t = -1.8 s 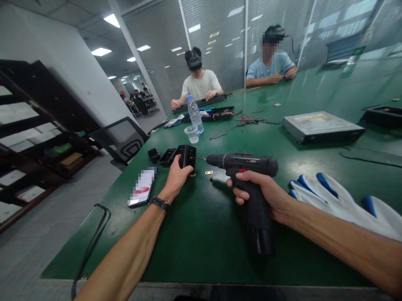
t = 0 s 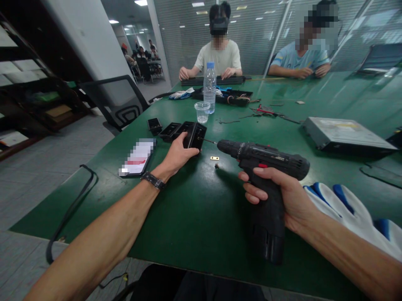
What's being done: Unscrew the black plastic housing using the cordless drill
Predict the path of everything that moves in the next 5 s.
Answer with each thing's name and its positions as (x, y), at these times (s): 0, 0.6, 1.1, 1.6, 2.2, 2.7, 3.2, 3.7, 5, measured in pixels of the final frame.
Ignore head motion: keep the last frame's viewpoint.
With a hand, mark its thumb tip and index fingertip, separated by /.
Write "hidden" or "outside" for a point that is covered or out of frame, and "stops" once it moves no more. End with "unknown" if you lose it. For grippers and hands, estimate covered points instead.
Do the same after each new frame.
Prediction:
right hand: (253, 170)/(247, 176) (253, 167)/(244, 176) (254, 167)/(245, 176) (254, 167)/(243, 175) (252, 169)/(242, 179) (253, 170)/(244, 178) (252, 170)/(242, 171) (255, 169)/(249, 169) (256, 166)/(245, 165)

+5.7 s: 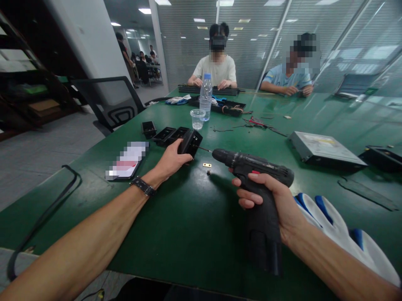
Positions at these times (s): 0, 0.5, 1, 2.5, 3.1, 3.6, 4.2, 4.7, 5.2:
right hand: (248, 176)/(236, 179) (245, 179)/(235, 187) (244, 178)/(234, 186) (245, 180)/(238, 182) (246, 180)/(238, 184) (243, 183)/(234, 189) (244, 182)/(235, 186) (245, 179)/(237, 186) (246, 180)/(238, 187)

